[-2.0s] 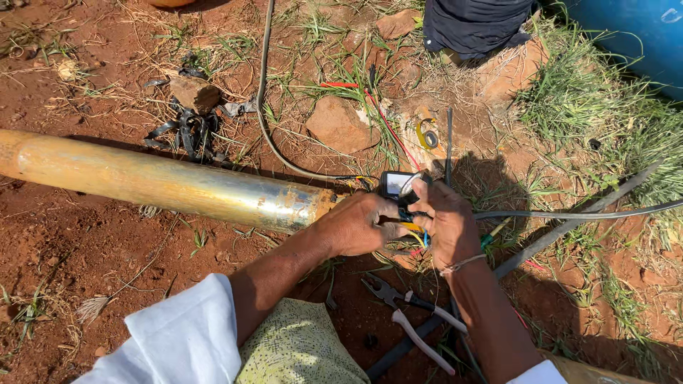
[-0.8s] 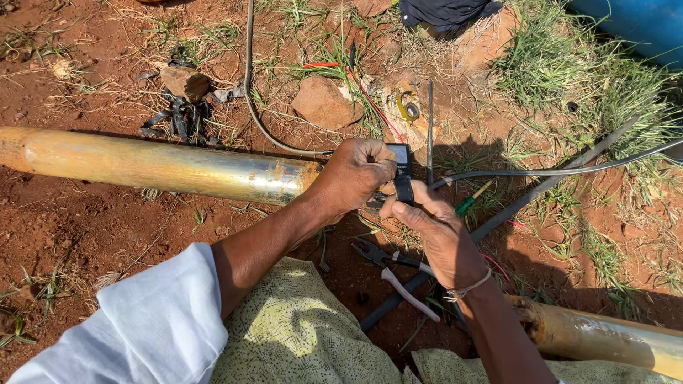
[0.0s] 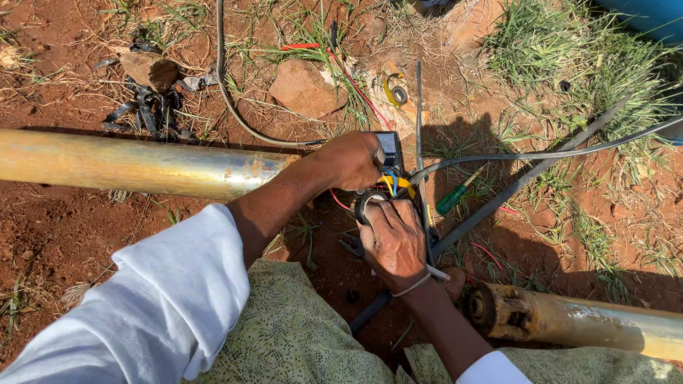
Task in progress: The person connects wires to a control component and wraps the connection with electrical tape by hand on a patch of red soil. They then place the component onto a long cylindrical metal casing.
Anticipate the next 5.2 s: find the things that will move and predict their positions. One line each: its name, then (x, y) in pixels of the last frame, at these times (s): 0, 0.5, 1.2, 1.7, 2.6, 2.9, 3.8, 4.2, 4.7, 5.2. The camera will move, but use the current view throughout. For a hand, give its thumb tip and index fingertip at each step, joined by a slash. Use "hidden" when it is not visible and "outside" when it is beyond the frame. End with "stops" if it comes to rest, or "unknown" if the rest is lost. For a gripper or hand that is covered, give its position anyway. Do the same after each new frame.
black electrical tape roll: (369, 206) (392, 160) (390, 165) (395, 173) (361, 188) (360, 189) (372, 174) (374, 162) (353, 194) (369, 175)
grey cable with coloured wire ends: (512, 157) (500, 164) (492, 161) (492, 160) (486, 157) (489, 156) (493, 157) (492, 157) (495, 162) (488, 157)
left hand: (372, 176)/(373, 168) (344, 158)/(360, 125) (346, 187)/(367, 154) (348, 180)/(361, 172) (350, 178)/(364, 171) (349, 177)/(363, 171) (344, 180)/(359, 176) (353, 193)/(349, 188) (340, 188)/(351, 166) (348, 176)/(360, 179)
right hand: (363, 222)/(365, 208) (381, 180)/(383, 163) (378, 182)/(382, 166) (380, 191)/(389, 174) (357, 198)/(343, 190) (357, 201)/(343, 192) (358, 199)/(363, 174) (361, 173)/(386, 146) (363, 172)/(365, 171) (350, 190)/(366, 145)

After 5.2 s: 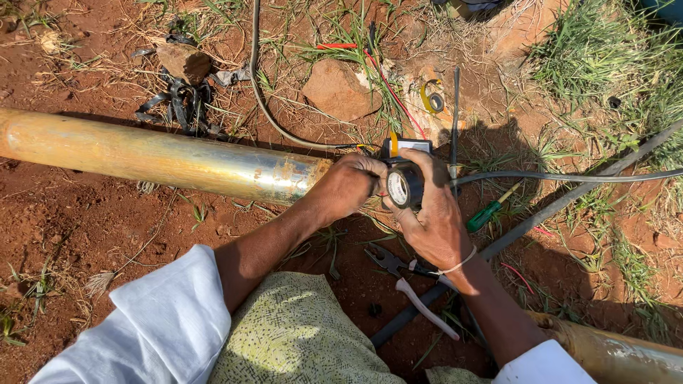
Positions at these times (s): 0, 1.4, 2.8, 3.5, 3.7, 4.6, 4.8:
black electrical tape roll: (404, 187) (378, 206) (391, 205) (406, 154) (398, 160) (405, 192) (417, 163)
grey cable with coloured wire ends: (534, 176) (536, 188) (539, 188) (538, 179) (537, 200) (538, 185) (540, 173)
left hand: (379, 184)/(391, 188) (368, 195)/(383, 172) (366, 182)/(384, 175) (391, 190)/(390, 187) (387, 190)/(382, 187) (387, 181)/(391, 185) (387, 193)/(391, 195)
right hand: (383, 200)/(404, 156) (377, 233)/(383, 183) (392, 213)/(391, 183) (396, 171)/(414, 134) (389, 167)/(395, 151) (385, 202)/(407, 165) (395, 178)/(418, 140)

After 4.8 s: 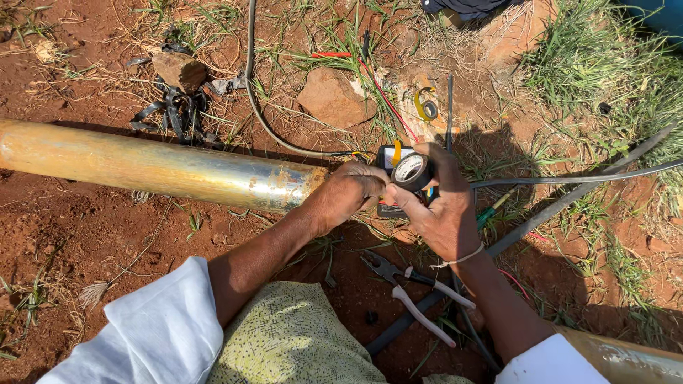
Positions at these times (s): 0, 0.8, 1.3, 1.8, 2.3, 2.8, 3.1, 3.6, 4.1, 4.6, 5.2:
black electrical tape roll: (412, 172) (383, 210) (388, 213) (406, 169) (382, 205) (385, 217) (401, 200) (390, 210) (380, 218) (414, 171) (388, 208)
grey cable with coloured wire ends: (534, 180) (532, 200) (530, 195) (532, 199) (531, 203) (531, 199) (531, 197) (532, 220) (530, 199) (531, 181) (535, 212)
left hand: (383, 201)/(388, 202) (375, 195)/(387, 184) (378, 191)/(386, 196) (389, 204)/(393, 200) (359, 204)/(389, 178) (379, 191)/(379, 197) (391, 193)/(391, 192) (372, 202)/(392, 192) (368, 196)/(380, 190) (381, 194)/(395, 197) (367, 193)/(387, 173)
right hand: (390, 186)/(412, 149) (388, 208)/(390, 188) (394, 221)/(394, 192) (392, 176)/(401, 161) (398, 180)/(395, 179) (365, 244)/(382, 202) (381, 214)/(404, 173) (391, 178)/(394, 173) (372, 244)/(379, 194) (394, 185)/(409, 150) (401, 187)/(395, 186)

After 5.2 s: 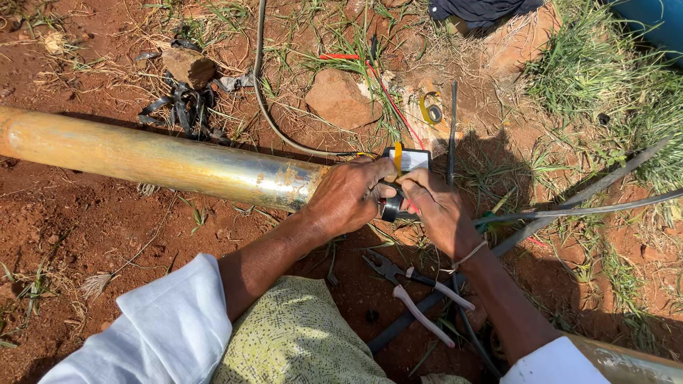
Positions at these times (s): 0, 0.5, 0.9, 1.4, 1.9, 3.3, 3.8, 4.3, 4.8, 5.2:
black electrical tape roll: (392, 208) (402, 205) (406, 171) (386, 205) (392, 214) (385, 221) (423, 180) (385, 218) (417, 201) (388, 220)
grey cable with coloured wire ends: (539, 214) (536, 194) (539, 218) (536, 191) (538, 202) (539, 215) (538, 179) (536, 195) (539, 213) (539, 208)
left hand: (372, 193)/(392, 173) (392, 189)/(400, 187) (397, 204)/(406, 195) (386, 188)/(393, 181) (390, 188)/(392, 185) (389, 191)/(387, 192) (401, 206)/(397, 207) (397, 204)/(392, 198) (394, 192)/(390, 195) (390, 200)/(396, 195)
right hand: (406, 187)/(399, 186) (396, 218)/(403, 180) (398, 174)/(401, 173) (405, 187)/(400, 181) (403, 221)/(401, 201) (394, 226)/(399, 199) (406, 183)/(414, 164) (406, 191)/(402, 195) (390, 217)/(418, 183) (410, 198)/(397, 195)

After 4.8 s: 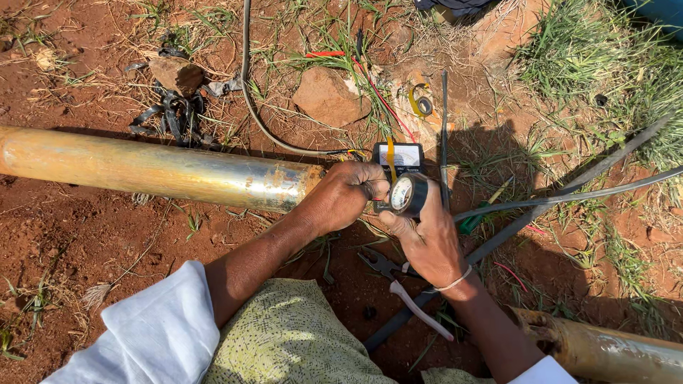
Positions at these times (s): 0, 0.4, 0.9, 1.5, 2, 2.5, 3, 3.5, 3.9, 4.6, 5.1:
black electrical tape roll: (408, 195) (381, 216) (385, 207) (414, 179) (400, 189) (425, 150) (403, 155) (415, 159) stops
grey cable with coloured wire ends: (531, 202) (531, 197) (531, 222) (532, 204) (528, 186) (538, 183) (537, 174) (536, 193) (536, 190) (549, 195) (553, 210)
long cylindrical metal pump casing: (149, 169) (149, 169) (149, 169) (149, 169) (149, 169) (149, 169) (149, 169) (149, 169) (149, 169) (149, 169) (139, 182)
left hand: (385, 187)/(382, 191) (381, 195)/(387, 190) (369, 199)/(393, 188) (382, 195)/(396, 191) (388, 213)/(394, 207) (392, 226)/(389, 223) (384, 222)/(394, 218) (374, 215)/(388, 208) (372, 219)/(377, 212) (346, 203)/(354, 175) (352, 215)/(361, 207)
right hand: (381, 212)/(408, 177) (402, 192)/(390, 190) (402, 194)/(407, 182) (399, 197)/(414, 175) (393, 188)/(398, 198) (421, 152)/(421, 169) (419, 169)/(418, 162) (400, 204)/(408, 214) (404, 198)/(415, 212) (390, 226)/(399, 196) (421, 227)/(427, 217)

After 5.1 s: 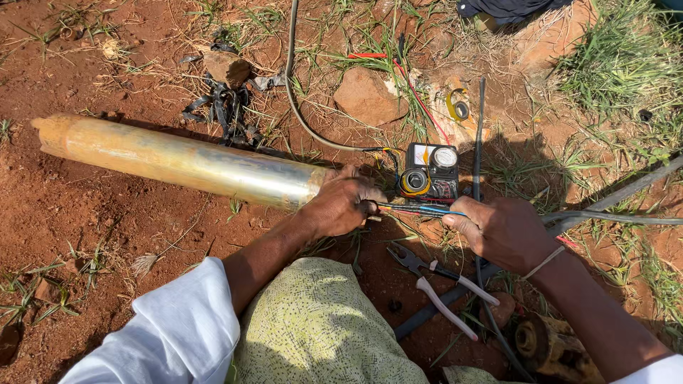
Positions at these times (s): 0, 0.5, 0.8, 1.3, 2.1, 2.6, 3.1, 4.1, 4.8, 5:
grey cable with coloured wire ends: (582, 213) (592, 220) (582, 235) (586, 224) (651, 258) (657, 251) (653, 218) outside (648, 247) (647, 260)
long cylindrical metal pump casing: (192, 163) (210, 162) (223, 166) (254, 164) (251, 175) stops
left hand: (377, 210)/(386, 203) (389, 192)/(394, 199) (376, 192)/(392, 197) (400, 212)/(400, 201) (431, 214)/(435, 215) (435, 223)/(438, 220) (457, 242)/(452, 217) (461, 242)/(454, 237) (442, 238)/(439, 237) (430, 234)/(427, 232)
right hand: (445, 225)/(452, 215) (450, 213)/(449, 216) (446, 214)/(444, 211) (455, 229)/(448, 217) (519, 252)/(532, 261) (498, 249)/(495, 257) (489, 247)/(491, 249) (492, 251)/(494, 251) (466, 257)/(480, 253) (463, 258)/(477, 252)

